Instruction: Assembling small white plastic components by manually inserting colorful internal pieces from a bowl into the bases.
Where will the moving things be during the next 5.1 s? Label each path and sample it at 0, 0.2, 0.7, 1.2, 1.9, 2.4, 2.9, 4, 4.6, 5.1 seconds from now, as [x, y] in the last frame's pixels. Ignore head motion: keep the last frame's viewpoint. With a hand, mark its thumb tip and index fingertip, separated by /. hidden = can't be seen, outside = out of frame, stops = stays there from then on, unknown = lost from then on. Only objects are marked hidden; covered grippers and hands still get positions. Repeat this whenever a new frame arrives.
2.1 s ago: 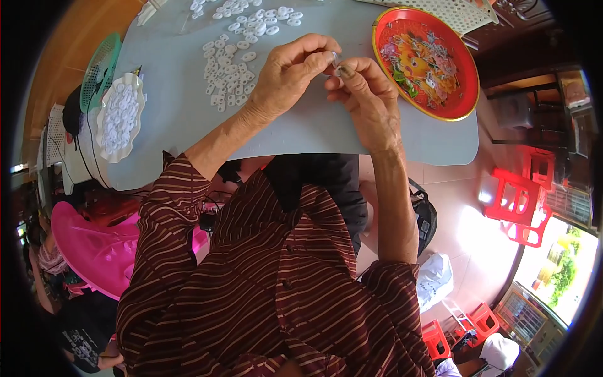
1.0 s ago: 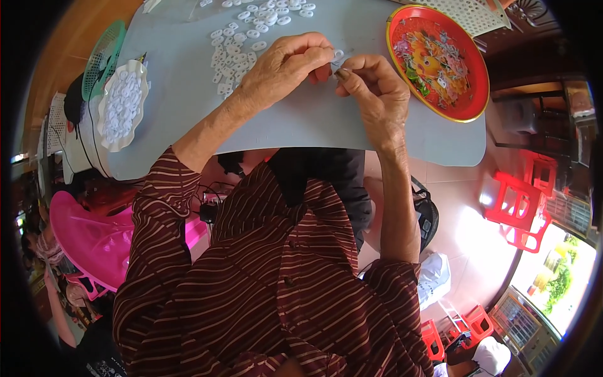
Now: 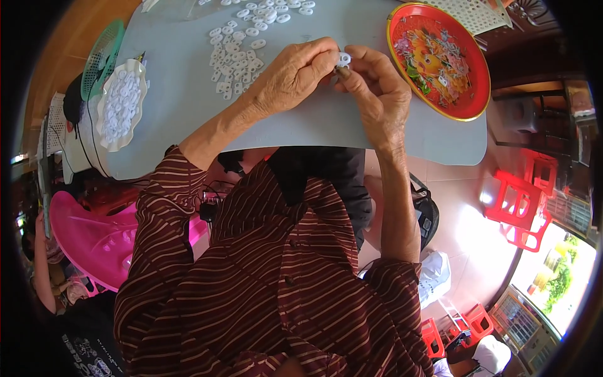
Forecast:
white oval plastic cover: [344, 59] [343, 60] [344, 62] [339, 68] [339, 71] [340, 79] [339, 82] hidden hidden hidden
white two-hole plastic base: [339, 68] [340, 71] [340, 69] [336, 73] [337, 77] [339, 82] [338, 84] hidden hidden hidden
left hand: [340, 55]/[334, 61] [338, 55]/[332, 59] [334, 59]/[329, 63] [334, 64]/[327, 65] [330, 66]/[320, 71] [330, 70]/[322, 79] [330, 73]/[328, 78] [318, 35]/[326, 51] outside/[278, 17] outside/[279, 7]
right hand: [342, 71]/[347, 52] [333, 78]/[344, 54] [337, 75]/[344, 55] [335, 80]/[341, 60] [326, 86]/[339, 69] [328, 89]/[341, 76] [327, 91]/[341, 78] outside [322, 34]/[319, 33] [332, 24]/[331, 22]

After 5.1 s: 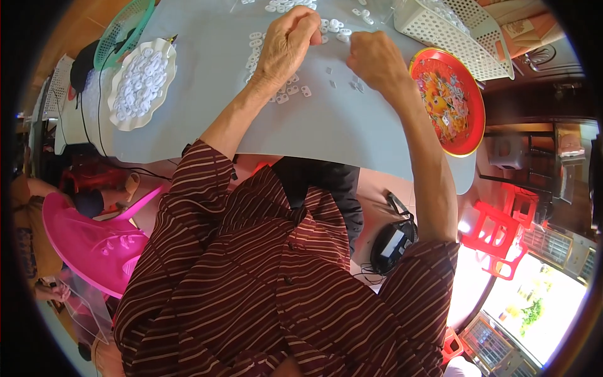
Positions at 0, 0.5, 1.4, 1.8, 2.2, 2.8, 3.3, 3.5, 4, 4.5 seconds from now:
white two-hole plastic base: hidden hidden hidden hidden [365, 104] [356, 94] [358, 100] stops
left hand: [315, 17]/[320, 30] [289, 26]/[293, 23] [290, 33]/[285, 33] [327, 60]/[324, 58] [365, 111]/[366, 121] [354, 94]/[354, 106] [355, 99]/[353, 110] [355, 99]/[353, 110] [356, 101]/[353, 110] [356, 106]/[351, 116]
right hand: [358, 53]/[357, 51] [353, 111]/[353, 103] [351, 115]/[352, 108] [365, 108]/[367, 103] [375, 109]/[372, 112] [368, 101]/[368, 95] [369, 103]/[369, 97] [367, 102]/[372, 93] [366, 104]/[373, 93] [366, 103]/[363, 102]

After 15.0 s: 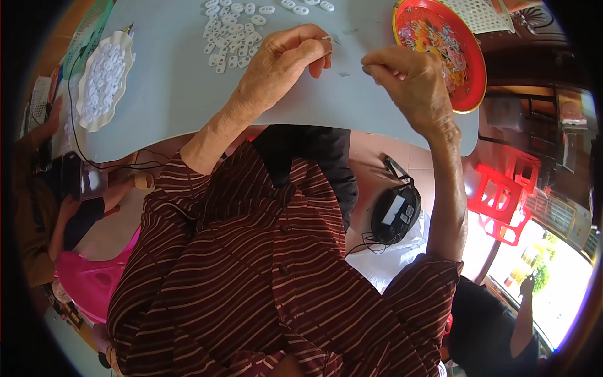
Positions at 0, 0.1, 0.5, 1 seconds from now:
white two-hole plastic base: [328, 43] [327, 43] [326, 42] [339, 55]
left hand: [328, 45]/[328, 64] [327, 45]/[328, 63] [322, 44]/[325, 59] [338, 53]/[334, 73]
right hand: [375, 69]/[372, 62] [364, 72]/[362, 67] [346, 72]/[348, 71] [358, 59]/[353, 54]

